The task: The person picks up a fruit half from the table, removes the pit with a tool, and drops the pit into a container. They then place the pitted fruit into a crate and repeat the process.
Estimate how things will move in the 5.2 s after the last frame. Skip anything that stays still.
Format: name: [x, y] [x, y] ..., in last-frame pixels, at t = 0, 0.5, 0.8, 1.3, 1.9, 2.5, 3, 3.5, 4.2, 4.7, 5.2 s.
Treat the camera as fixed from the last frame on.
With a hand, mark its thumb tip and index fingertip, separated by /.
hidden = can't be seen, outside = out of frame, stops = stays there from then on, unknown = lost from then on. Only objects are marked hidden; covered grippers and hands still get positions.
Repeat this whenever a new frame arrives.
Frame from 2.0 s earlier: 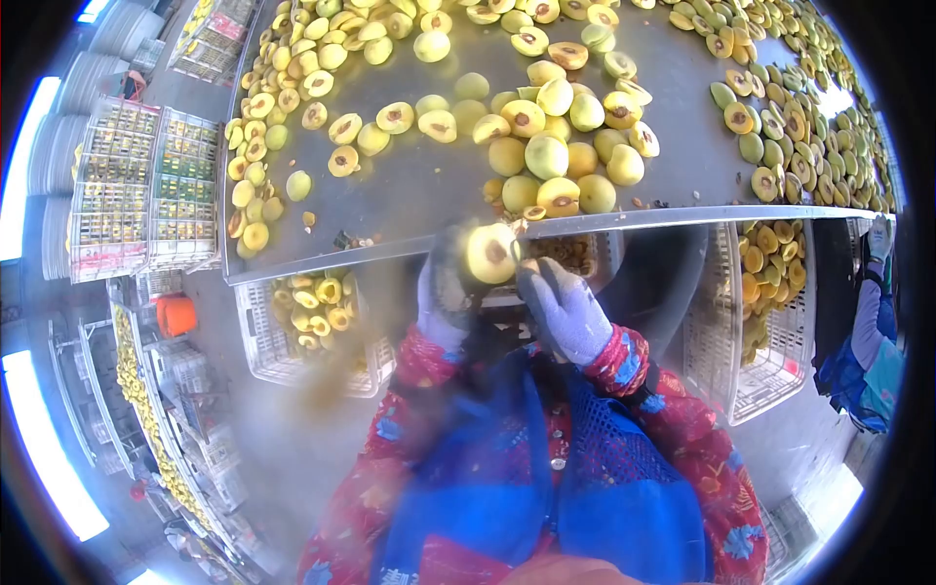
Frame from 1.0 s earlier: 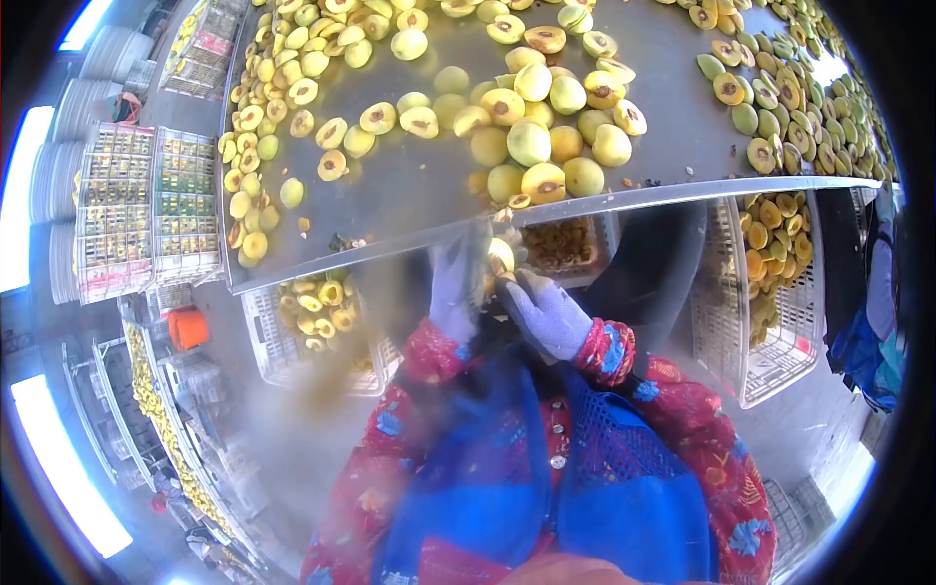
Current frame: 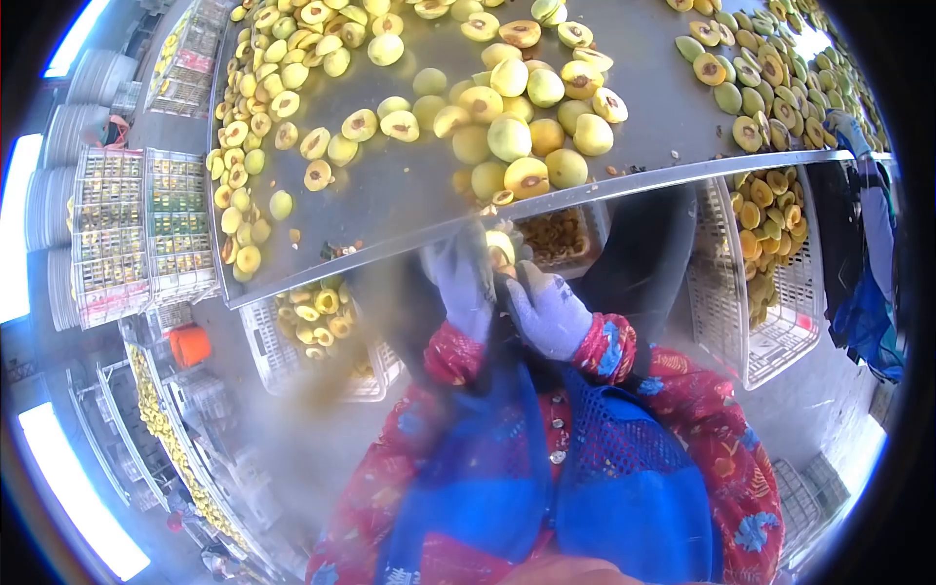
wooden-handled pitting tool: [509, 273] [510, 285] [517, 275] [495, 269] [529, 279] [469, 264] [487, 283] [494, 271] [495, 275] [494, 282] [528, 283]
yellow peach half: [499, 250] [500, 248] [504, 240] [477, 256] hidden hidden hidden hidden hidden hidden hidden
yellow peach half: [317, 175] [317, 175] [317, 175] [317, 175] [322, 172] [455, 249] [478, 242] [464, 249] [479, 255] [485, 252] [409, 270]
left hand: [471, 229]/[480, 225] [478, 249]/[460, 225] [491, 224]/[499, 221] [438, 227]/[478, 235] [319, 165]/[299, 169] [445, 255]/[441, 226] [457, 246]/[444, 227] [474, 260]/[461, 230] [442, 226]/[488, 224] [451, 238]/[464, 226] [402, 256]/[394, 246]
right hand: [506, 284]/[512, 288] [512, 266]/[505, 304] [528, 253]/[528, 289] [496, 290]/[512, 277] [513, 264]/[514, 276] [467, 284]/[485, 271] [480, 300]/[477, 294] [491, 289]/[498, 284] [487, 288]/[493, 282] [502, 263]/[489, 298] [534, 253]/[503, 278]

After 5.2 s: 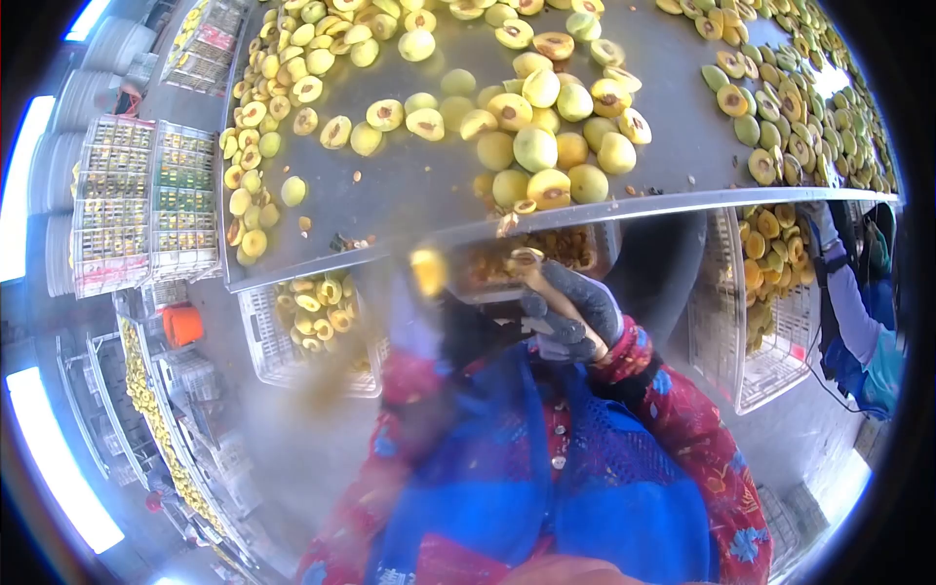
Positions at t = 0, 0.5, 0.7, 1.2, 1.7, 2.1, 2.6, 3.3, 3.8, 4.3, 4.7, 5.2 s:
wooden-handled pitting tool: [550, 294] [565, 299] [562, 290] [510, 260] [509, 277] [528, 300] [549, 296] [506, 262] [512, 280] [513, 275] [516, 285] [539, 293]
yellow peach half: [385, 114] [386, 112] [389, 133] [485, 247] [496, 249] [507, 259] hidden hidden hidden hidden hidden hidden
yellow-green peach half: [366, 139] [366, 139] [366, 139] [366, 139] [366, 139] [366, 139] [366, 139] [476, 241] [500, 246] [481, 246] [498, 242] [516, 251]
left hand: [422, 255]/[413, 245] [386, 110]/[354, 106] [396, 132]/[376, 133] [464, 257]/[459, 222] [473, 252]/[464, 226] [489, 254]/[503, 234] [339, 205]/[306, 187] [432, 215]/[478, 216] [479, 250]/[467, 224] [511, 254]/[484, 225] [493, 253]/[482, 213] [503, 248]/[496, 225]
right hand: [557, 265]/[526, 288] [558, 272]/[547, 304] [555, 269]/[542, 291] [497, 285]/[508, 270] [509, 292]/[514, 282] [537, 276]/[519, 302] [536, 267]/[527, 292] [506, 291]/[507, 269] [511, 310]/[505, 286] [511, 290]/[516, 283] [513, 274]/[506, 295] [540, 264]/[533, 300]

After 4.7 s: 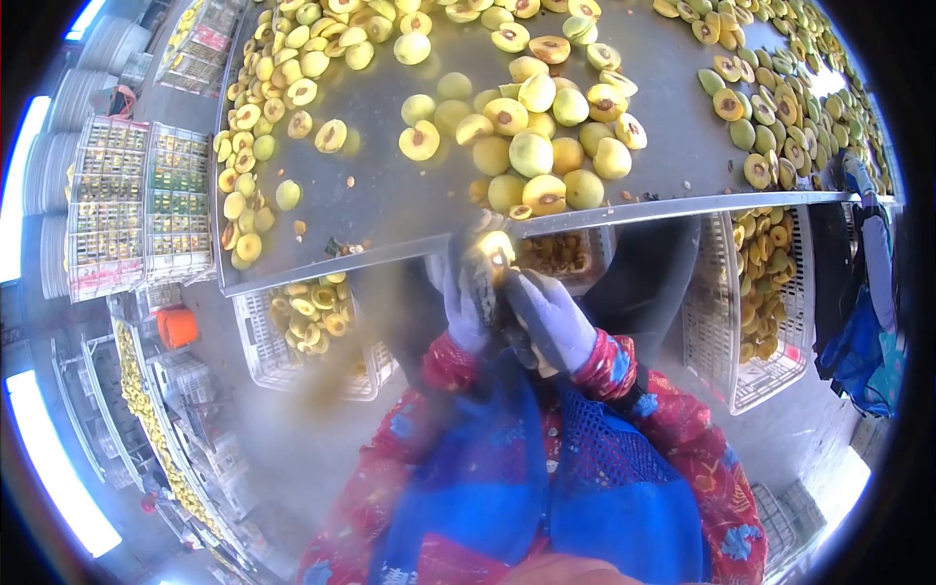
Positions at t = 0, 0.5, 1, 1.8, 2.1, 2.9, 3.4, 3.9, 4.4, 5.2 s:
wooden-handled pitting tool: [512, 292] [534, 301] [551, 304] [505, 262] [500, 270] [548, 304] [591, 304] [581, 244] [550, 275] [590, 297]
yellow peach half: [418, 140] [418, 140] [418, 140] [470, 236] [481, 246] [412, 262] hidden hidden hidden hidden
orange-yellow peach half: [544, 195] [544, 195] [544, 195] [544, 195] [544, 195] [544, 195] [551, 191] [537, 224] [533, 252] [503, 237]
left hand: [489, 261]/[478, 220] [499, 254]/[492, 231] [352, 191]/[321, 181] [436, 210]/[474, 209] [452, 239]/[472, 224] [417, 258]/[388, 243] [552, 200]/[532, 168] [533, 213]/[542, 199] [514, 232]/[527, 225] [482, 226]/[507, 216]
right hand: [509, 282]/[502, 303] [536, 272]/[530, 308] [539, 271]/[522, 285] [504, 285]/[513, 257] [501, 301]/[504, 273] [541, 263]/[509, 289] [582, 264]/[568, 287] [579, 265]/[580, 250] [542, 291]/[552, 287] [592, 266]/[571, 298]

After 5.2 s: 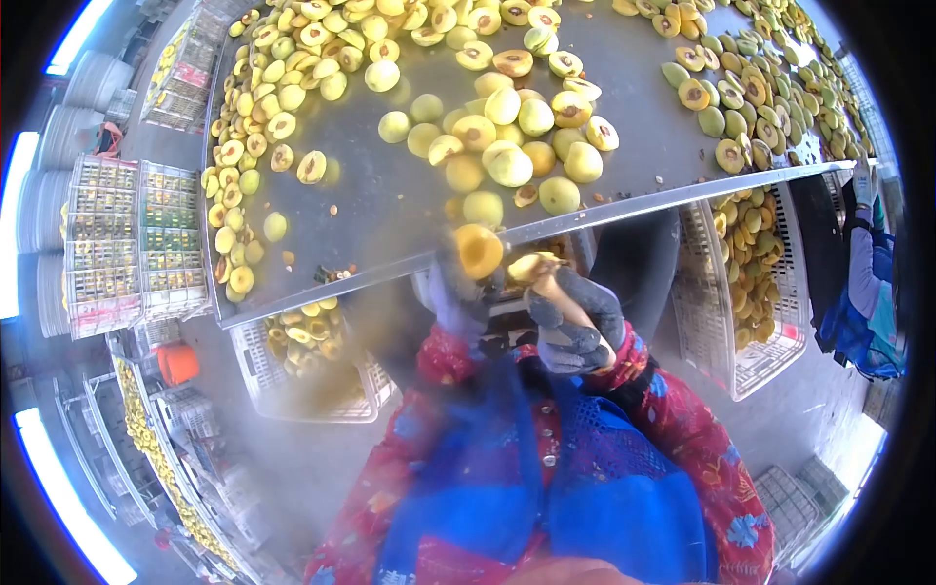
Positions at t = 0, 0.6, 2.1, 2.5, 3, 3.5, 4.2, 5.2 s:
wooden-handled pitting tool: [562, 298] [561, 282] [506, 302] [506, 309] [550, 409] [515, 485] [371, 446] [547, 284]
orange-yellow peach half: [477, 250] [458, 252] [490, 272] [487, 272] [469, 380] [470, 422] hidden hidden
left hand: [455, 242]/[479, 230] [413, 242]/[453, 231] [460, 249]/[488, 240] [447, 239]/[491, 238] [476, 391]/[479, 314] [493, 388]/[450, 314] [309, 353]/[276, 349] [279, 269]/[267, 272]
right hand: [561, 269]/[543, 301] [548, 257]/[543, 282] [507, 280]/[500, 310] [505, 295]/[494, 326] [507, 430]/[485, 397] [468, 497]/[440, 468] [423, 501]/[390, 446] [545, 307]/[551, 302]

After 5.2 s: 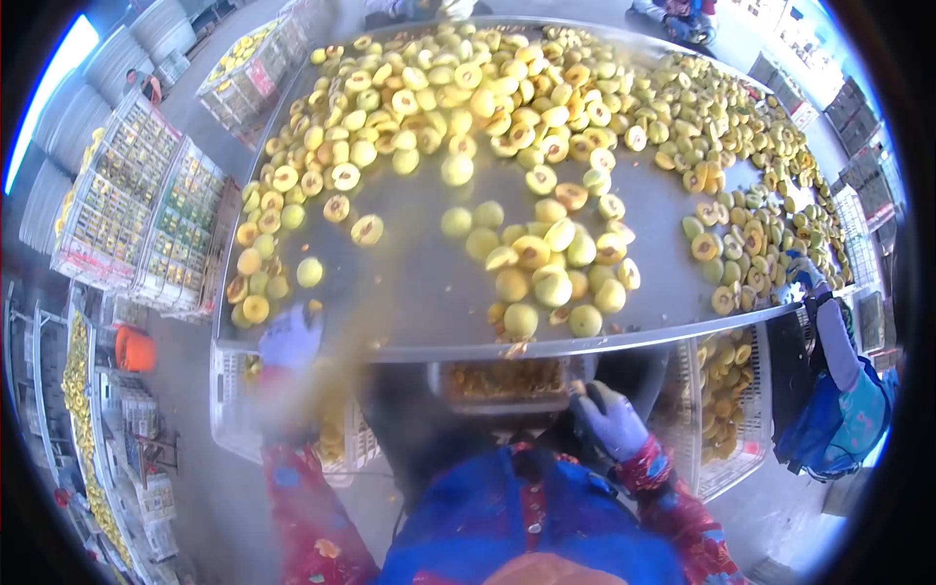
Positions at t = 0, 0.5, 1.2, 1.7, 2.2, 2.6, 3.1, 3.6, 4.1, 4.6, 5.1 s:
wooden-handled pitting tool: [579, 390] [606, 392] [540, 274] [526, 355] [560, 359] [556, 355] [570, 344] [619, 301] [577, 342] [579, 340] [568, 344]
yellow-green peach half: [456, 168] [450, 220] [439, 319] [497, 362] [524, 361] [523, 356] [529, 351] [507, 315] [535, 328] [534, 331] [522, 335]
left hand: [316, 316]/[300, 314] [477, 188]/[466, 161] [430, 327]/[428, 312] [487, 352]/[481, 332] [509, 362]/[512, 350] [499, 360]/[506, 352] [527, 348]/[522, 343] [492, 324]/[483, 293] [528, 329]/[531, 307] [541, 337]/[536, 316] [533, 344]/[531, 332]
right hand: [577, 408]/[579, 405] [603, 419]/[603, 388] [552, 241]/[529, 247] [500, 387]/[516, 332] [532, 368]/[535, 346] [530, 368]/[534, 349] [544, 354]/[545, 345] [592, 301]/[609, 286] [554, 347]/[559, 339] [551, 345]/[560, 319] [544, 354]/[546, 329]

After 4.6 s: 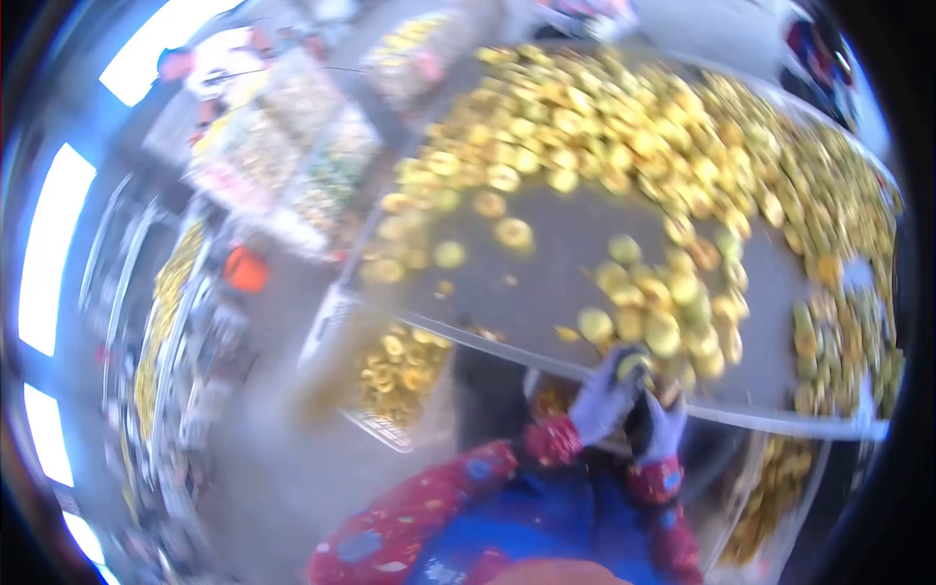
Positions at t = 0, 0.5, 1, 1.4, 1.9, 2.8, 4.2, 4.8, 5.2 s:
wooden-handled pitting tool: [668, 390] [658, 393] [660, 401] [630, 415] [614, 420] hidden [650, 452] [639, 427] [643, 447]
yellow-green peach half: [633, 369] [624, 368] [586, 350] [599, 379] [617, 388] hidden hidden hidden hidden
yellow-green peach half: [594, 325] [594, 325] [594, 325] [594, 325] [594, 325] [594, 325] [598, 323] [617, 403] [622, 409]
left hand: [637, 376]/[640, 356] [629, 381]/[630, 370] [583, 361]/[583, 342] [579, 349]/[604, 361] [633, 417]/[635, 376] [634, 409]/[636, 401] [606, 340]/[606, 318] [625, 390]/[624, 376] [617, 410]/[622, 385]
right hand: [643, 387]/[660, 366] [635, 394]/[644, 372] [633, 405]/[661, 381] [629, 427]/[640, 410] [609, 430]/[621, 422] [627, 451]/[616, 447] [658, 438]/[637, 447] [632, 435]/[640, 434] [649, 436]/[632, 453]

